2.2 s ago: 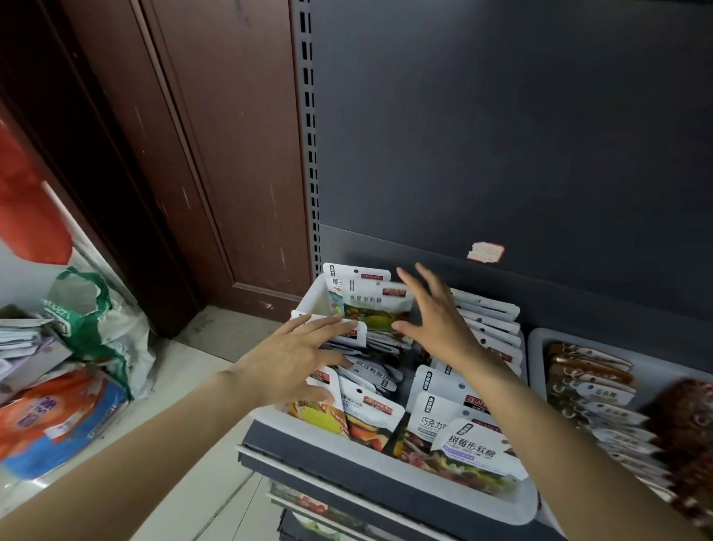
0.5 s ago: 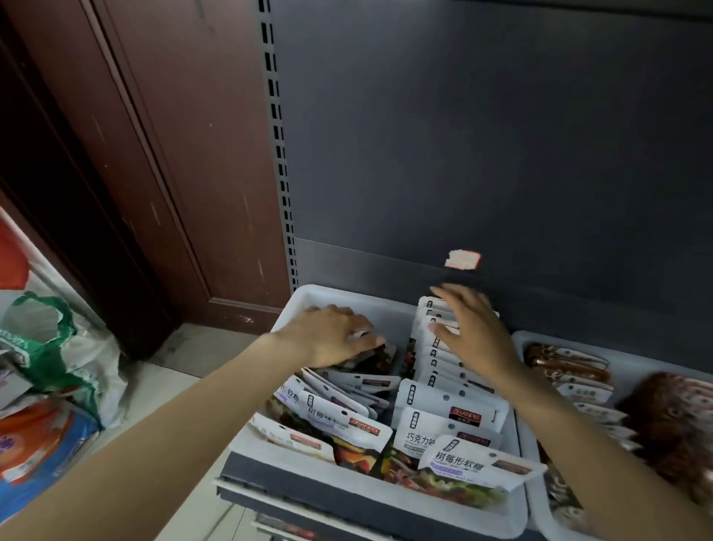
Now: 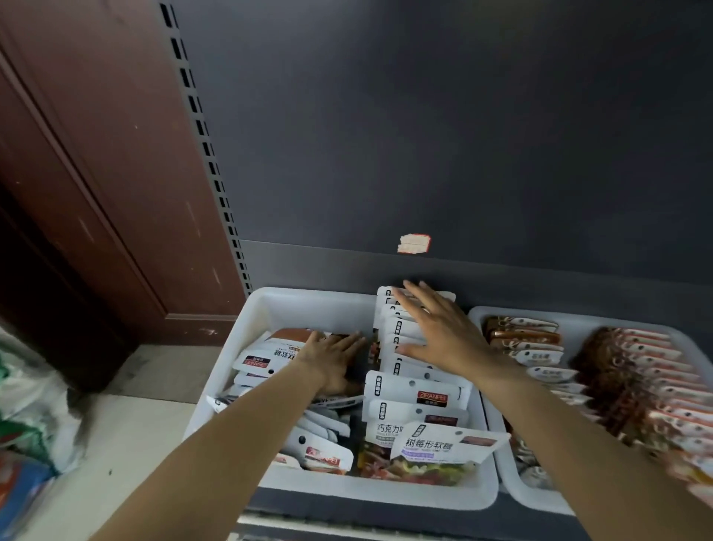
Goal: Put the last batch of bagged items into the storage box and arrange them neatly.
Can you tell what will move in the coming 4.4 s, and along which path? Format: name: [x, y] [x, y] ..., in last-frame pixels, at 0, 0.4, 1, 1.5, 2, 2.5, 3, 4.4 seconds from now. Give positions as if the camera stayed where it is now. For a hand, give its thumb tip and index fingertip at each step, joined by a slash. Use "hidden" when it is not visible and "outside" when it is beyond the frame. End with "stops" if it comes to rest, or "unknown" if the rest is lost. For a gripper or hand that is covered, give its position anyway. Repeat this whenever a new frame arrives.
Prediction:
raspberry-shaped gummy pouch: hidden hidden hidden hidden [337, 323] [334, 327] [338, 300] hidden
left hand: [366, 380]/[365, 332] [364, 370]/[371, 334] [347, 344]/[362, 333] [347, 332]/[361, 320] [323, 299]/[330, 301] [274, 287]/[276, 294] [275, 397]/[278, 356] [266, 290]/[279, 288]
right hand: [393, 345]/[395, 282] [395, 345]/[394, 285] [398, 344]/[395, 288] [398, 343]/[395, 289] [371, 333]/[372, 301] [370, 301]/[377, 306] [353, 268]/[353, 281] [312, 289]/[296, 271]

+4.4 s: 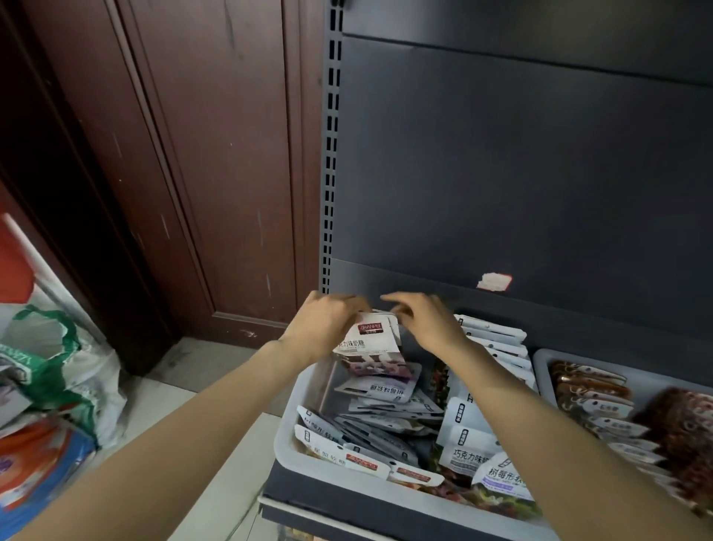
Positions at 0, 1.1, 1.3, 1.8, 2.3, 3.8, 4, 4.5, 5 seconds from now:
chocolate milk candy pouch: [371, 342] [366, 368] [366, 368] [366, 336] [342, 334] hidden hidden hidden hidden
raspberry-flavor gummy pouch: [381, 386] [381, 386] [381, 386] [381, 386] [373, 342] [373, 332] [375, 320] [375, 310] [377, 309]
raspberry-shaped gummy pouch: hidden hidden hidden hidden hidden [360, 367] [342, 356] [345, 354] [344, 348]
left hand: [359, 307]/[368, 306] [358, 315]/[371, 292] [366, 371]/[377, 315] [355, 308]/[377, 284] [352, 311]/[370, 296] [360, 352]/[363, 352] [342, 316]/[347, 315] [341, 344]/[340, 288] [350, 336]/[353, 279]
right hand: [397, 312]/[382, 293] [407, 325]/[414, 340] [408, 326]/[417, 343] [396, 367]/[400, 333] [393, 319]/[386, 325] [403, 328]/[412, 344] [399, 323]/[396, 329] [384, 352]/[405, 312] [395, 341]/[411, 299]

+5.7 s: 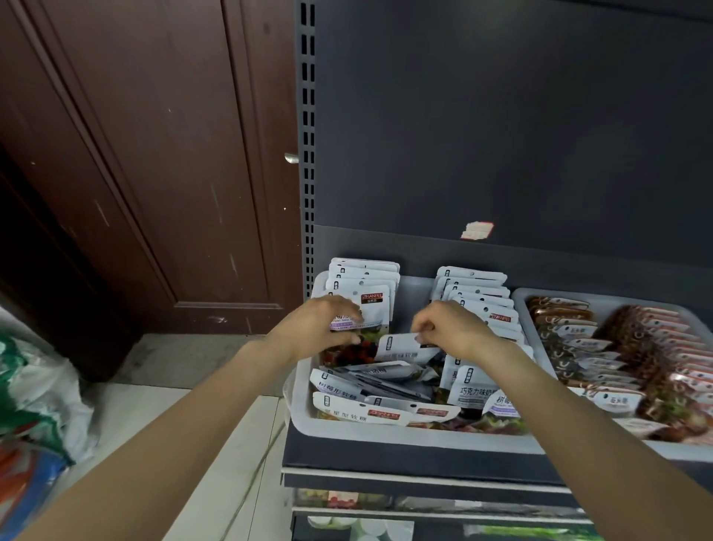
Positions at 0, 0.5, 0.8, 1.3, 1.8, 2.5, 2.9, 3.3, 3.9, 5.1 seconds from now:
white preserved plum pouch: [405, 349] [379, 324] [364, 309] [370, 322] [366, 315] hidden hidden hidden hidden hidden
left hand: [360, 337]/[365, 315] [352, 317]/[357, 319] [348, 287]/[356, 285] [345, 301]/[370, 293] [357, 321]/[360, 299] [336, 345]/[340, 293] [332, 350]/[331, 292] [341, 355]/[327, 290] [344, 342]/[330, 281] [343, 277]/[334, 254]
right hand: [418, 334]/[411, 336] [411, 299]/[403, 295] [399, 298]/[383, 289] [403, 307]/[389, 302] [396, 335]/[403, 322] [384, 336]/[384, 328] [372, 324]/[369, 326] [413, 306]/[419, 299] [397, 307]/[394, 291] [382, 303]/[401, 265]

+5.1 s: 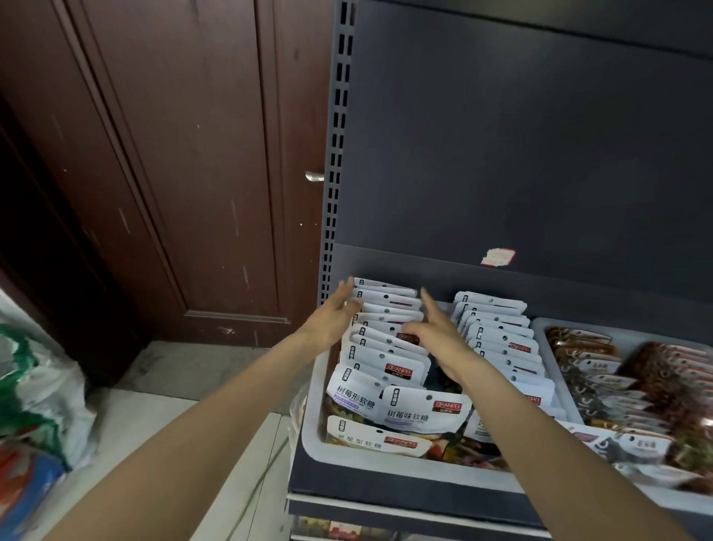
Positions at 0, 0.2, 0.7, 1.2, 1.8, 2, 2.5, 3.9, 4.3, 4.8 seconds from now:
star gummy pouch: [377, 440] [377, 440] [377, 440] [377, 440] [370, 418] [385, 422] [380, 439] stops
raspberry-flavor gummy pouch: [423, 412] [423, 412] [423, 412] [423, 412] [456, 434] stops
left hand: [362, 297]/[353, 273] [367, 291]/[356, 267] [347, 313]/[341, 299] [359, 337]/[359, 319] [342, 381]/[339, 383] [364, 396]/[378, 362] [374, 417]/[355, 331] [347, 356]/[339, 331] [348, 369]/[342, 348] [374, 374]/[379, 319]
right hand: [399, 326]/[419, 287] [391, 327]/[416, 286] [417, 323]/[429, 310] [426, 342]/[427, 340] [454, 396]/[455, 399] [462, 409]/[457, 406] [397, 368]/[404, 337] [415, 345]/[432, 323] [410, 358]/[403, 344] [438, 361]/[434, 355]

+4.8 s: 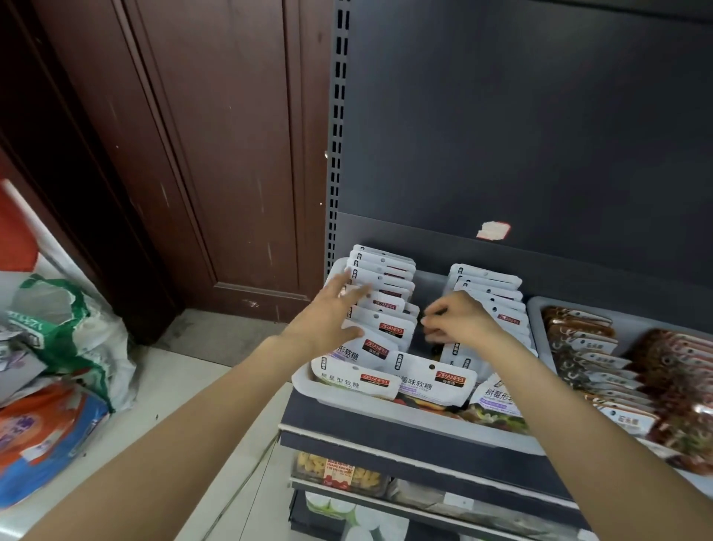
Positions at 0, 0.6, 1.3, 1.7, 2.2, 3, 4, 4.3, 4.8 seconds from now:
raspberry-flavor gummy pouch: [408, 311] [408, 314] [393, 303] [383, 315] [375, 307] [383, 308] [375, 315] hidden hidden
left hand: [361, 327]/[369, 279] [372, 310]/[356, 288] [352, 333]/[378, 305] [333, 339]/[341, 342] [335, 326]/[365, 321] [356, 320]/[360, 307] [350, 314]/[337, 304] [345, 366]/[350, 337] [323, 346]/[335, 344]
right hand: [422, 321]/[420, 317] [419, 310]/[413, 302] [424, 284]/[415, 292] [416, 291]/[411, 298] [390, 294]/[387, 297] [399, 298]/[400, 275] [379, 303]/[372, 282] [371, 329]/[363, 302] [387, 339]/[386, 337]

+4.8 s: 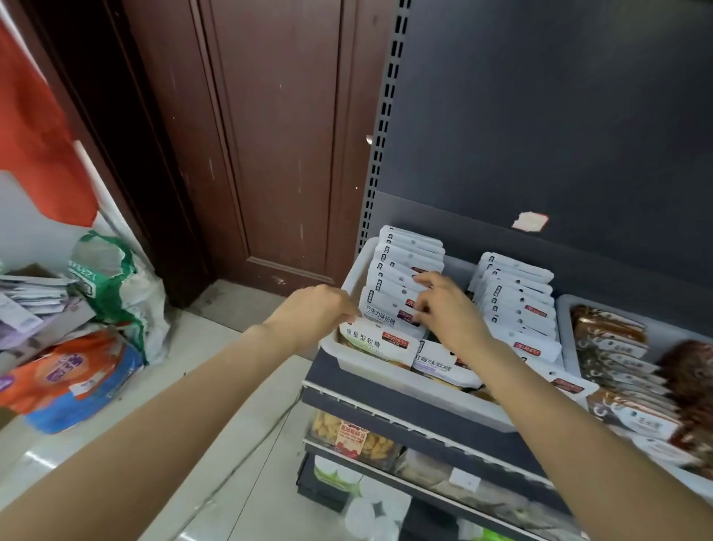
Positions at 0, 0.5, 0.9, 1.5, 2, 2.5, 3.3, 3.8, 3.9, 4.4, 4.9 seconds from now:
white gummy pouch with purple label: hidden hidden hidden [403, 284] [414, 267] [427, 253] [422, 236] [417, 259] stops
left hand: [352, 311]/[362, 311] [354, 302]/[367, 285] [361, 295]/[351, 256] [374, 271]/[360, 257] [388, 257]/[378, 247] [371, 252]/[376, 253] [402, 240]/[403, 214] [390, 239]/[402, 228] [367, 247]/[378, 254] [379, 238]/[382, 229] [394, 236]/[382, 231]
right hand: [412, 314]/[411, 312] [421, 297]/[425, 276] [409, 303]/[414, 278] [430, 286]/[428, 284] [456, 275]/[448, 273] [469, 273]/[478, 268] [450, 245]/[457, 244] [448, 269]/[437, 258] [448, 275]/[430, 257] [441, 278]/[433, 255] [432, 284]/[414, 271]

